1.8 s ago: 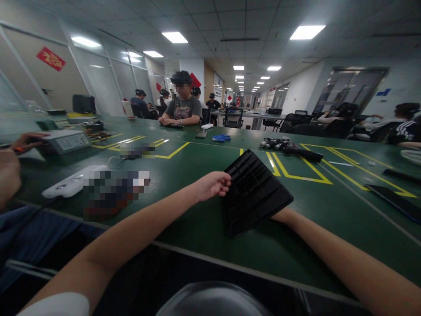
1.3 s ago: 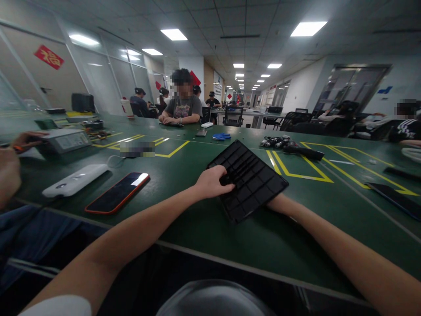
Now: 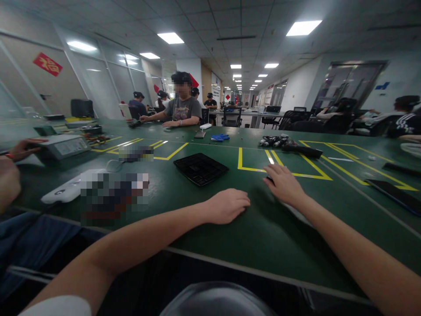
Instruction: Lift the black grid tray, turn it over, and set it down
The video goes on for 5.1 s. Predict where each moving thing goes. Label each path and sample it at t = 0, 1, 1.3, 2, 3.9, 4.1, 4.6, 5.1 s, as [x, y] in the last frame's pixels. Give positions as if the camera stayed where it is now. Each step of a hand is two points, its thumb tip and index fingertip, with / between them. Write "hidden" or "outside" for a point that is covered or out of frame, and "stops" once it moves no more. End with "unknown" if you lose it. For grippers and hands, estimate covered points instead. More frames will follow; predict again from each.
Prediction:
black grid tray: [201, 169] [203, 169] [202, 171] [247, 177] [250, 189] [250, 188] [251, 189] [249, 184]
small black plastic stand: [274, 181] [275, 180] [275, 181] [259, 190] hidden hidden hidden hidden
left hand: [244, 210]/[250, 208] [195, 159]/[200, 160] [201, 173]/[192, 173] [238, 178]/[233, 180] [233, 187]/[235, 185] [233, 186]/[232, 189] [232, 184]/[228, 181] [231, 186]/[225, 179]
right hand: [264, 180]/[263, 171] [273, 181]/[274, 175] [273, 181]/[275, 176] [247, 192]/[246, 178] [245, 202]/[236, 188] [247, 201]/[237, 187] [245, 200]/[236, 184] [251, 195]/[243, 184]

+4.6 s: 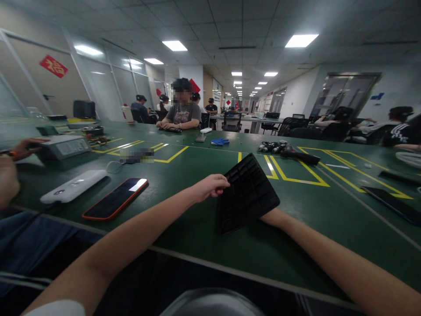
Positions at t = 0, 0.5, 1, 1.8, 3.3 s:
black grid tray: [249, 193] [247, 188] [196, 171] [195, 171] [199, 170]
left hand: [230, 188]/[227, 185] [229, 190]/[223, 183] [199, 170]/[189, 171] [244, 217]/[249, 207] [191, 162]/[193, 165]
right hand: [243, 204]/[234, 188] [248, 199]/[241, 188] [273, 186]/[276, 172] [247, 197]/[241, 188] [272, 181]/[273, 181]

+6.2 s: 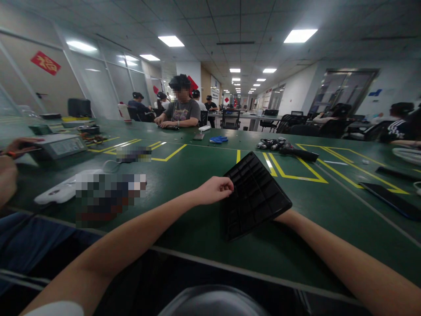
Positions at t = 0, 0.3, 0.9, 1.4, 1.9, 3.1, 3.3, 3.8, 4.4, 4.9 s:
black grid tray: [254, 195] [254, 195] [254, 195] [251, 192] [200, 172] stops
left hand: [231, 194]/[232, 194] [233, 195]/[238, 195] [231, 184]/[228, 184] [233, 196]/[228, 186] [205, 173]/[194, 174] [252, 236]/[253, 234] [260, 245]/[253, 242] [240, 199]/[232, 194] [219, 169]/[223, 175] [209, 175]/[195, 176]

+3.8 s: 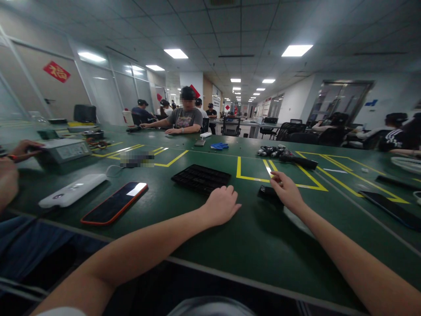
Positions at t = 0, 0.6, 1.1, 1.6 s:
black grid tray: [201, 178] [201, 178] [203, 179] [224, 178]
small black plastic stand: [270, 193] [267, 191] [267, 192] [257, 192]
left hand: [241, 206]/[234, 200] [221, 175]/[225, 181] [210, 182]/[197, 182] [222, 182]/[210, 180]
right hand: [271, 181]/[269, 174] [263, 189]/[264, 187] [263, 189]/[264, 187] [253, 196]/[252, 187]

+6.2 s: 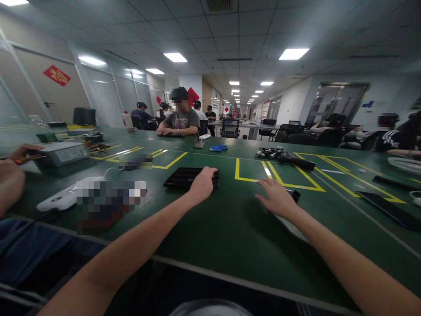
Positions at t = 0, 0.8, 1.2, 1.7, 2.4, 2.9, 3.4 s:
black grid tray: [192, 178] [192, 178] [192, 178] [192, 178] [195, 178] [201, 180] [224, 181]
small black plastic stand: [289, 195] [289, 195] [289, 195] [289, 195] [277, 192] [277, 190] [261, 190]
left hand: [209, 177]/[216, 173] [251, 238]/[255, 236] [260, 253]/[254, 251] [233, 204]/[227, 202] [199, 169]/[196, 173] [205, 183]/[192, 180] [223, 185]/[211, 182]
right hand: [258, 195]/[257, 183] [235, 212]/[228, 215] [232, 210]/[225, 215] [279, 183]/[279, 178] [275, 187]/[277, 188] [276, 187]/[279, 187] [260, 196]/[261, 189]

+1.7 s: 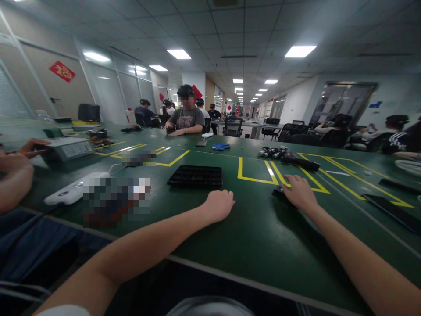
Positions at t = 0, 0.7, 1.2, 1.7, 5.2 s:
black grid tray: [196, 176] [199, 176] [204, 178] [228, 180] [259, 205]
small black plastic stand: [284, 193] [283, 192] [284, 191] [268, 191] hidden
left hand: [237, 203]/[230, 201] [203, 167]/[200, 171] [209, 181]/[196, 178] [227, 184]/[214, 181] [244, 199]/[234, 203]
right hand: [283, 183]/[283, 178] [279, 187]/[280, 188] [279, 187]/[283, 188] [264, 195]/[265, 189] unknown

